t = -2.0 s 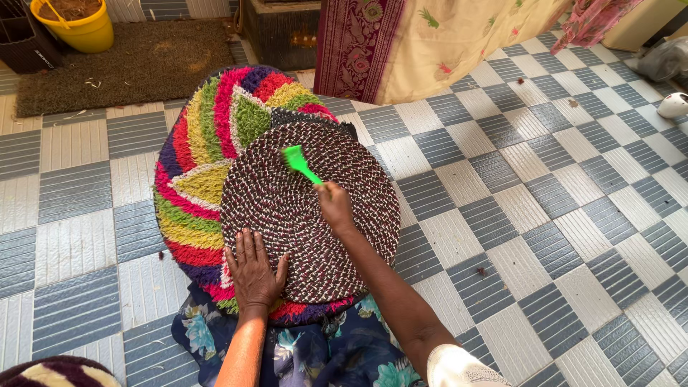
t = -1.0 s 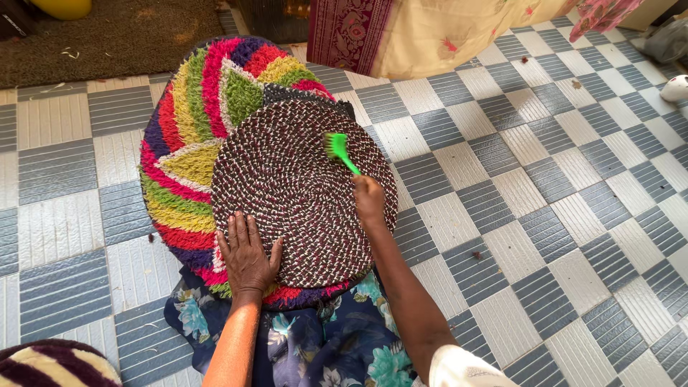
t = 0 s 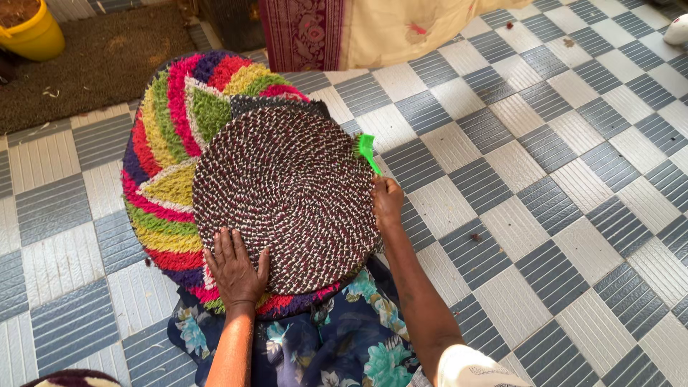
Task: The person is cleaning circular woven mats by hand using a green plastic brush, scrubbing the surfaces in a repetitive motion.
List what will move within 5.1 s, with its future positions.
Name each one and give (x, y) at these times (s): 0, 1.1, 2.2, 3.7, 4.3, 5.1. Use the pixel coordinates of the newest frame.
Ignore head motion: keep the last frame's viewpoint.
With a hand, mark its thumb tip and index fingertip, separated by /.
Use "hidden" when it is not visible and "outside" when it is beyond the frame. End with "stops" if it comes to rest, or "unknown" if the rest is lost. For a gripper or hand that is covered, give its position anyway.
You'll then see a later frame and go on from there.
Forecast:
green plastic brush: (371, 159) (325, 164) (369, 166) (270, 190) (223, 218) (281, 181)
right hand: (377, 176)/(371, 182) (338, 182)/(334, 186) (381, 184)/(376, 188) (292, 204)/(292, 205) (249, 229)/(248, 230) (298, 198)/(296, 202)

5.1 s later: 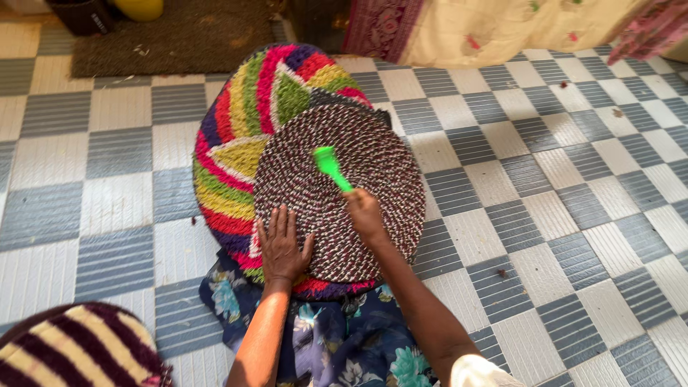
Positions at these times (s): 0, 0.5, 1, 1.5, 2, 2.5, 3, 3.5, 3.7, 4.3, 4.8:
green plastic brush: (335, 174) (380, 172) (342, 167) (430, 185) (392, 172) (431, 184) (389, 186) (372, 188) (351, 185) (330, 191) (257, 199)
left hand: (312, 234)/(290, 211) (313, 234)/(292, 212) (312, 233)/(291, 210) (312, 233)/(293, 209) (311, 231)/(291, 209) (314, 231)/(292, 209) (381, 218)/(372, 213) (366, 213)/(363, 218) (346, 210)/(347, 214) (325, 213)/(326, 219) (251, 222)/(250, 228)
right hand: (348, 193)/(344, 197) (391, 190)/(385, 192) (352, 186)/(349, 191) (433, 199)/(428, 202) (403, 189)/(398, 195) (433, 203)/(425, 204) (380, 215)/(375, 206) (378, 221)/(375, 210) (365, 223)/(370, 206) (346, 232)/(351, 208) (341, 233)/(342, 208)

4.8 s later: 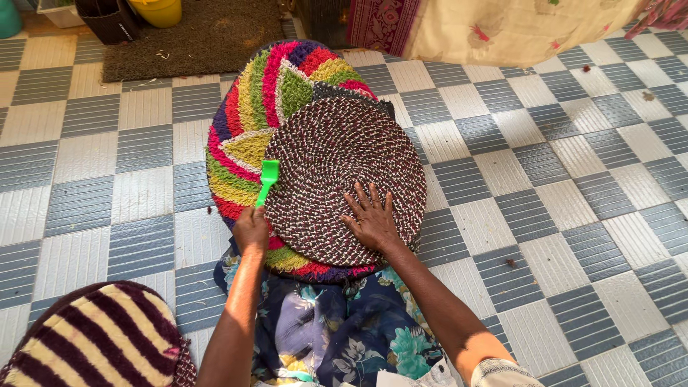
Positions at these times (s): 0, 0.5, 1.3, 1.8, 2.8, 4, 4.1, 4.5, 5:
green plastic brush: (265, 185) (334, 182) (256, 171) (318, 179) (319, 180) (277, 183) (256, 182) (315, 175) (236, 176)
left hand: (259, 206)/(259, 212) (324, 203)/(325, 208) (254, 193)/(258, 200) (306, 198)/(308, 203) (310, 201)/(308, 196) (270, 206)/(265, 199) (252, 207)/(245, 200) (307, 197)/(304, 189) (240, 197)/(234, 193)

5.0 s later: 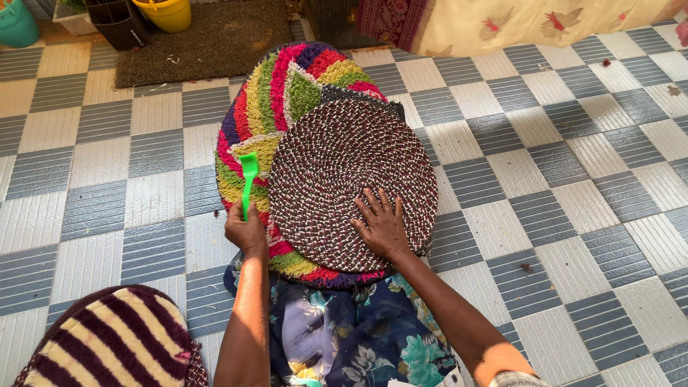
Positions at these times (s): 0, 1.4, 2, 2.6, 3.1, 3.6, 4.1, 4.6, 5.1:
green plastic brush: (248, 182) (290, 192) (325, 187) (277, 184) (297, 183) (322, 192) (251, 196) (329, 202) (256, 205)
left hand: (253, 202)/(246, 198) (281, 212)/(277, 205) (318, 206)/(313, 200) (273, 203)/(268, 201) (288, 202)/(285, 198) (311, 211)/(308, 206) (251, 216)/(248, 214) (322, 223)/(317, 217) (256, 228)/(249, 224)

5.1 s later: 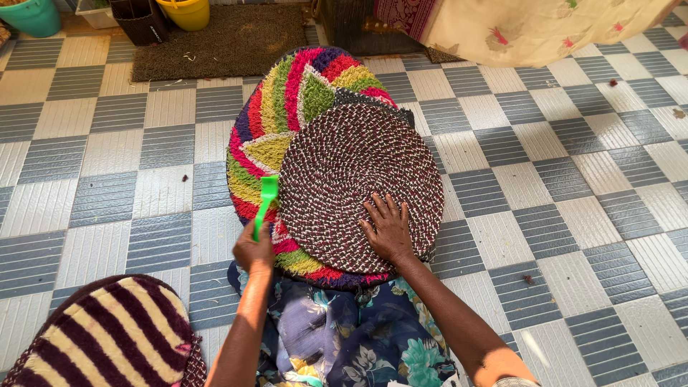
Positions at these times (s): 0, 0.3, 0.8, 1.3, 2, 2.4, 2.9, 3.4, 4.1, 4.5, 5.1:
green plastic brush: (265, 202) (305, 198) (299, 203) (338, 206) (286, 207) (302, 203) (337, 212) (280, 199) (280, 197) (336, 195) (280, 184)
left hand: (265, 224)/(258, 220) (306, 222)/(302, 215) (293, 227)/(286, 217) (330, 228)/(327, 221) (284, 230)/(280, 224) (301, 227)/(298, 219) (328, 234)/(325, 226) (278, 225)/(271, 215) (273, 218)/(267, 209) (325, 217)/(322, 206) (277, 209)/(268, 197)

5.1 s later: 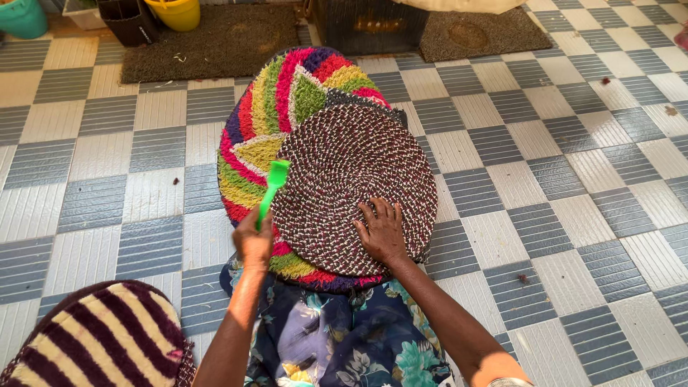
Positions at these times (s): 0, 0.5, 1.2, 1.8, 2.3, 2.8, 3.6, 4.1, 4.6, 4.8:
green plastic brush: (271, 189) (311, 192) (334, 193) (280, 187) (288, 185) (331, 190) (326, 185) (277, 165) (336, 181) (313, 178)
left hand: (269, 215)/(259, 203) (302, 214)/(297, 204) (322, 211)/(317, 202) (275, 211)/(270, 203) (279, 207)/(280, 205) (319, 209)/(316, 202) (314, 207)/(310, 198) (269, 185)/(267, 180) (323, 200)/(319, 191) (301, 199)/(300, 197)

